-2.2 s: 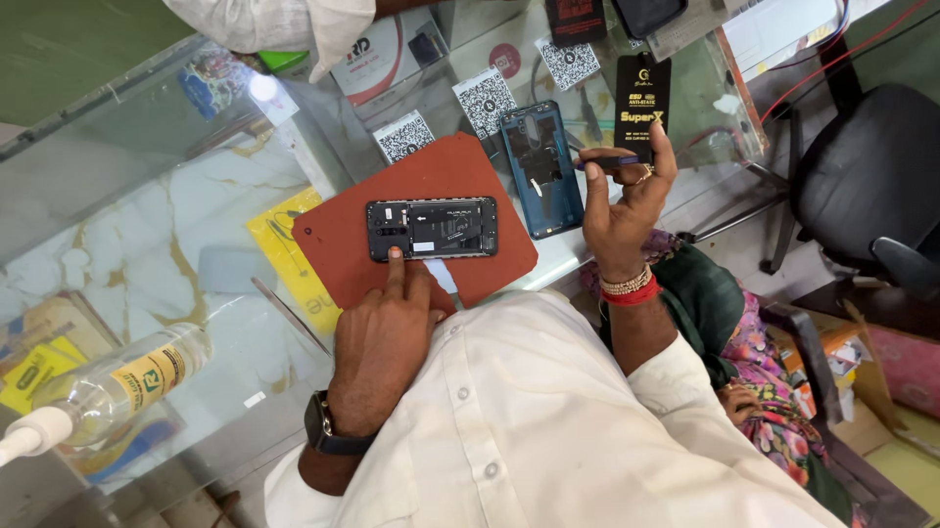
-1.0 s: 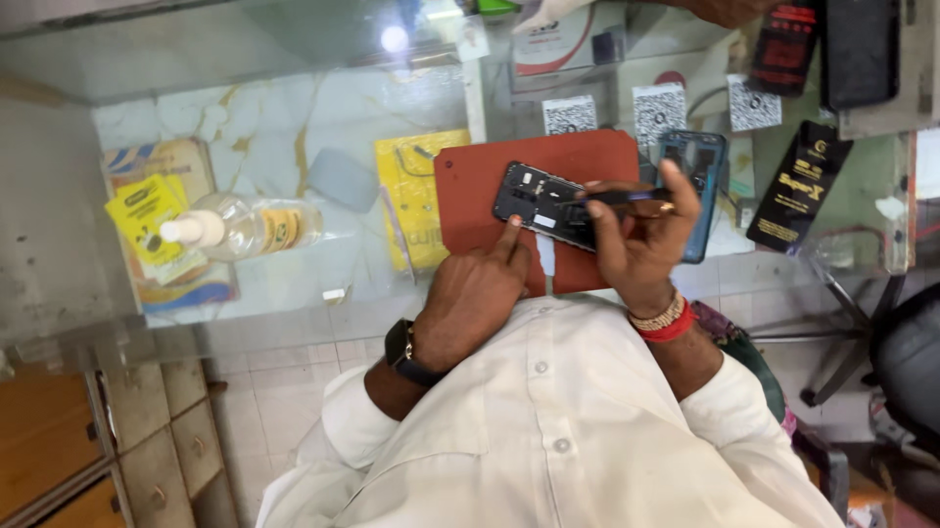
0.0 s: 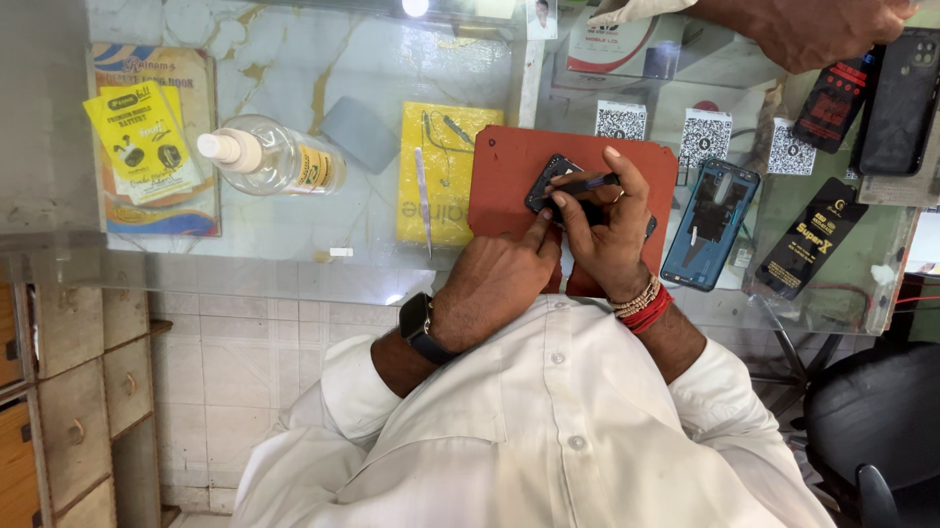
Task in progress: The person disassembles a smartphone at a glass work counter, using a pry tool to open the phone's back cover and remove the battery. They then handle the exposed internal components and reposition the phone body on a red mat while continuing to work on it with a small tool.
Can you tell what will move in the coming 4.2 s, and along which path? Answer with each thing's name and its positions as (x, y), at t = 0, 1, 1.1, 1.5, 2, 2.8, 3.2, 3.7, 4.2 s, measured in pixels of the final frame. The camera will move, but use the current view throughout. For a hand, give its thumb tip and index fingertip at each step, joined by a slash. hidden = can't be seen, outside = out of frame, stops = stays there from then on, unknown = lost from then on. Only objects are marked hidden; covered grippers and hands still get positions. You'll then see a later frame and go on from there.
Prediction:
small dark precision screwdriver: (583, 183) hidden hidden hidden hidden hidden hidden (786, 254) (781, 251)
left hand: (534, 260)/(539, 235) (540, 258)/(539, 252) (542, 261)/(540, 250) (538, 262)/(535, 257) (536, 264)/(534, 259) (534, 268)/(521, 264) (532, 271)/(518, 255) (548, 259)/(546, 240) (537, 260)/(532, 246)
right hand: (563, 195)/(609, 151) (532, 210)/(540, 170) (551, 206)/(553, 165) (542, 198)/(526, 174) (536, 205)/(528, 165) (527, 212)/(517, 171) (528, 205)/(516, 161) (773, 245)/(855, 246) (765, 240)/(844, 241)

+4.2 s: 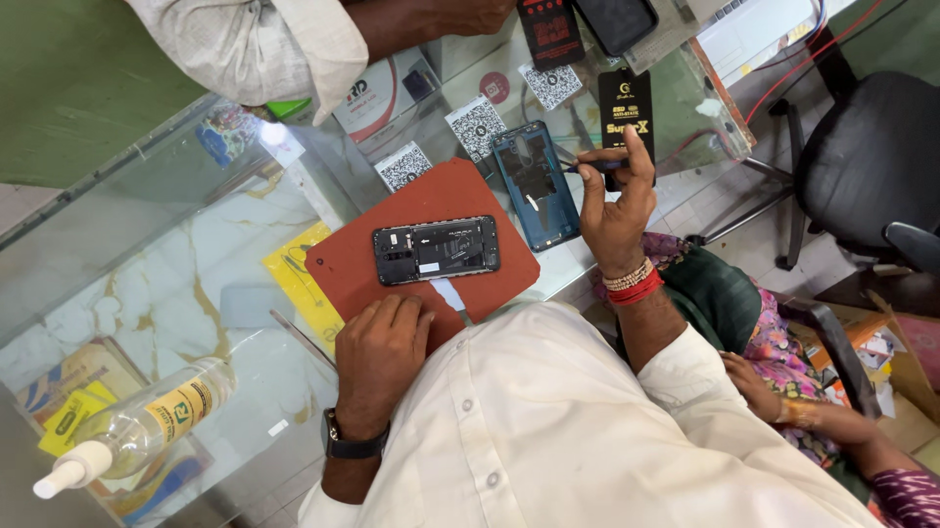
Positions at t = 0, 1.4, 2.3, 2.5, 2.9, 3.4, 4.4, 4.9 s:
small dark precision screwdriver: (599, 166) (445, 224) (443, 228) (428, 246) hidden hidden (393, 245) (602, 184)
left hand: (428, 315)/(415, 309) (422, 300)/(408, 274) (422, 300)/(408, 273) (424, 302)/(410, 276) (415, 305)/(411, 291) (384, 304)/(373, 284) (372, 319)/(336, 295) (358, 321)/(325, 305)
right hand: (585, 163)/(630, 128) (441, 230)/(441, 185) (439, 233)/(437, 188) (427, 247)/(413, 215) (411, 271)/(384, 248) (413, 271)/(390, 234) (405, 272)/(370, 263) (581, 187)/(631, 145)

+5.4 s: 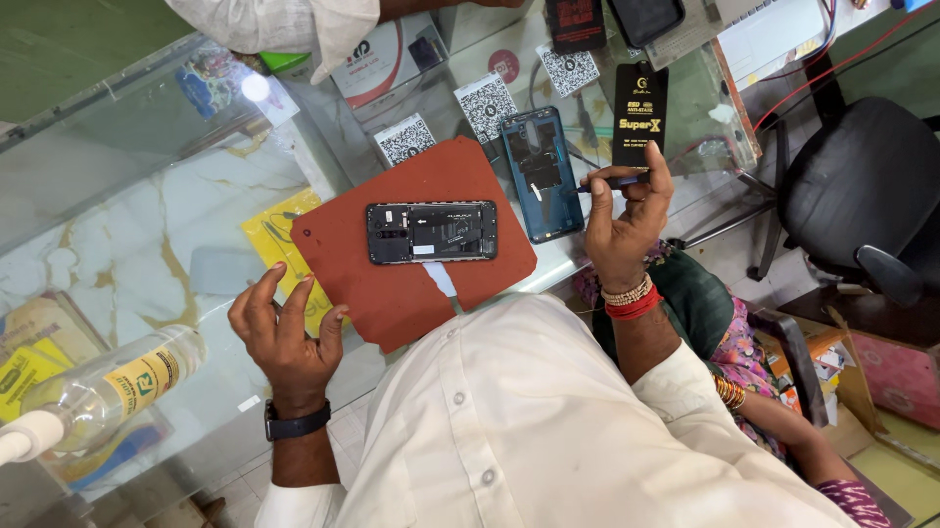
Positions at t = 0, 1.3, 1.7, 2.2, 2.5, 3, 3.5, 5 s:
small dark precision screwdriver: (618, 180) (451, 227) (449, 225) hidden hidden hidden hidden hidden
left hand: (345, 300)/(311, 280) (362, 296)/(325, 269) stops
right hand: (599, 179)/(653, 144) (445, 237)/(449, 197) (444, 235)/(448, 197) (416, 266)/(397, 260) (402, 274)/(370, 273) (405, 271)/(378, 265) (406, 274)/(383, 259) (406, 267)/(379, 257)

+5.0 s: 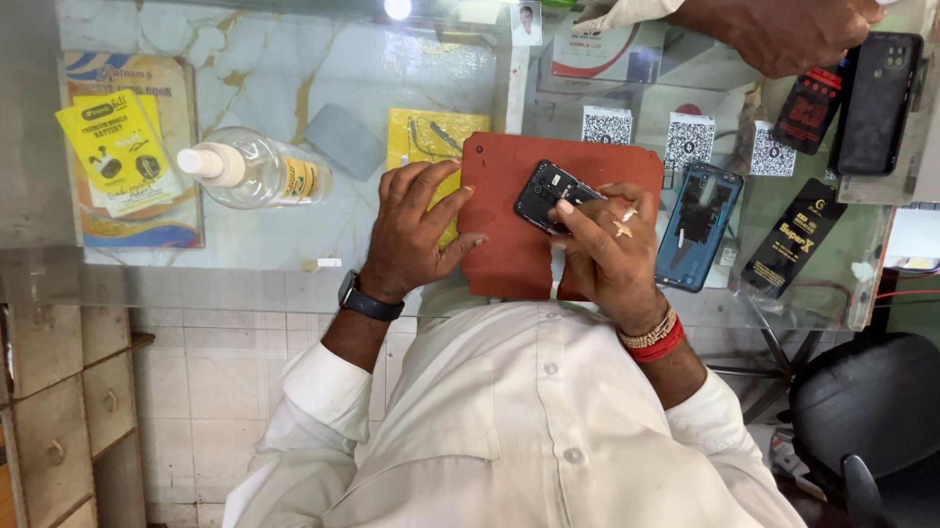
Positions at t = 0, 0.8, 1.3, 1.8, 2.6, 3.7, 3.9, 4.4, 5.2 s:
small dark precision screwdriver: hidden (749, 241) (767, 241) (770, 243) (598, 195) (602, 187) (595, 191) (591, 191) (577, 183)
left hand: (487, 239)/(468, 192) (470, 231)/(454, 189) (458, 223)/(441, 188) (461, 225)/(445, 187) (458, 223)/(434, 192) stops
right hand: (555, 231)/(556, 208) (717, 232)/(821, 230) (739, 230)/(819, 228) (744, 229)/(825, 230) (586, 200)/(635, 169) (592, 190)/(634, 159) (586, 194)/(624, 165) (578, 193)/(612, 163) (571, 181)/(583, 141)

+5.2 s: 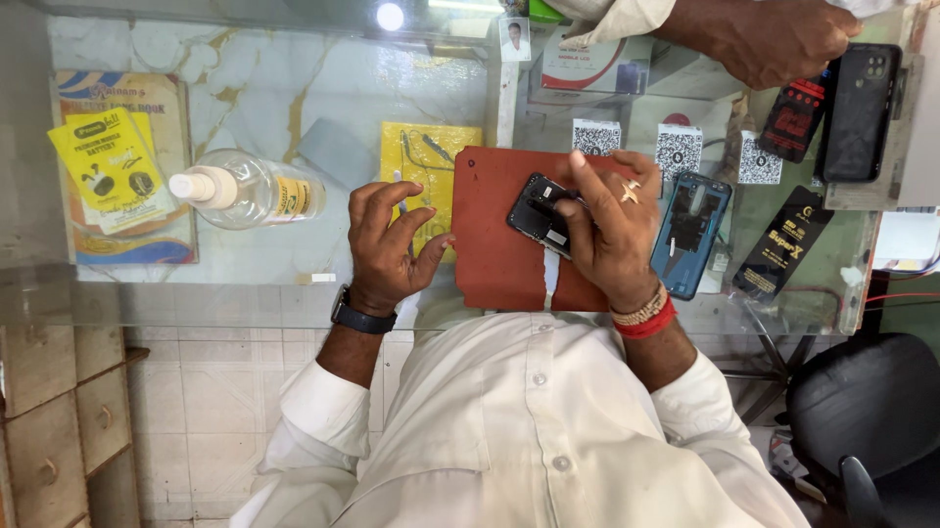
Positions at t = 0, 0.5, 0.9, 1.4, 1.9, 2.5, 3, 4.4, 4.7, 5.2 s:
small dark precision screwdriver: (567, 197) (563, 193) hidden hidden hidden hidden hidden (768, 242) (784, 231) (772, 221)
left hand: (455, 232)/(430, 212) (457, 232)/(431, 214) (456, 232)/(430, 213) (456, 233)/(431, 212) (457, 233)/(431, 211) (438, 231)/(420, 214) stops
right hand: (562, 194)/(572, 156) (545, 206)/(572, 162) (558, 200)/(565, 162) (557, 204)/(564, 166) (552, 191)/(567, 153) (552, 202)/(554, 169) (542, 201)/(536, 166) (744, 228)/(764, 222) (764, 224)/(828, 218) (752, 216)/(821, 206)

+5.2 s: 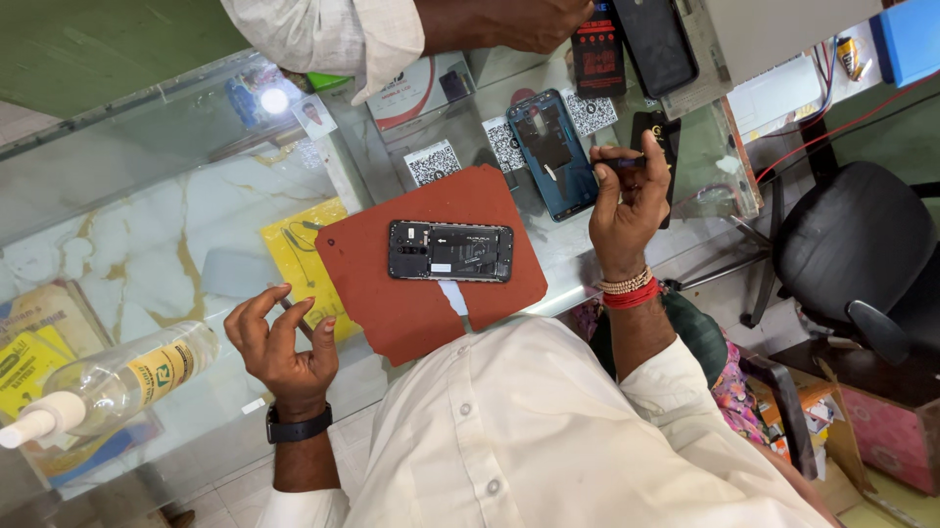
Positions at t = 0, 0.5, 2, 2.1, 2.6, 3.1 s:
small dark precision screwdriver: (620, 161) (589, 184) (450, 233) (449, 234) hidden hidden
right hand: (604, 163)/(647, 132) (570, 187)/(621, 155) (443, 241)/(451, 200) (444, 240)/(452, 202) (424, 263)/(397, 256) (412, 265)/(393, 241)

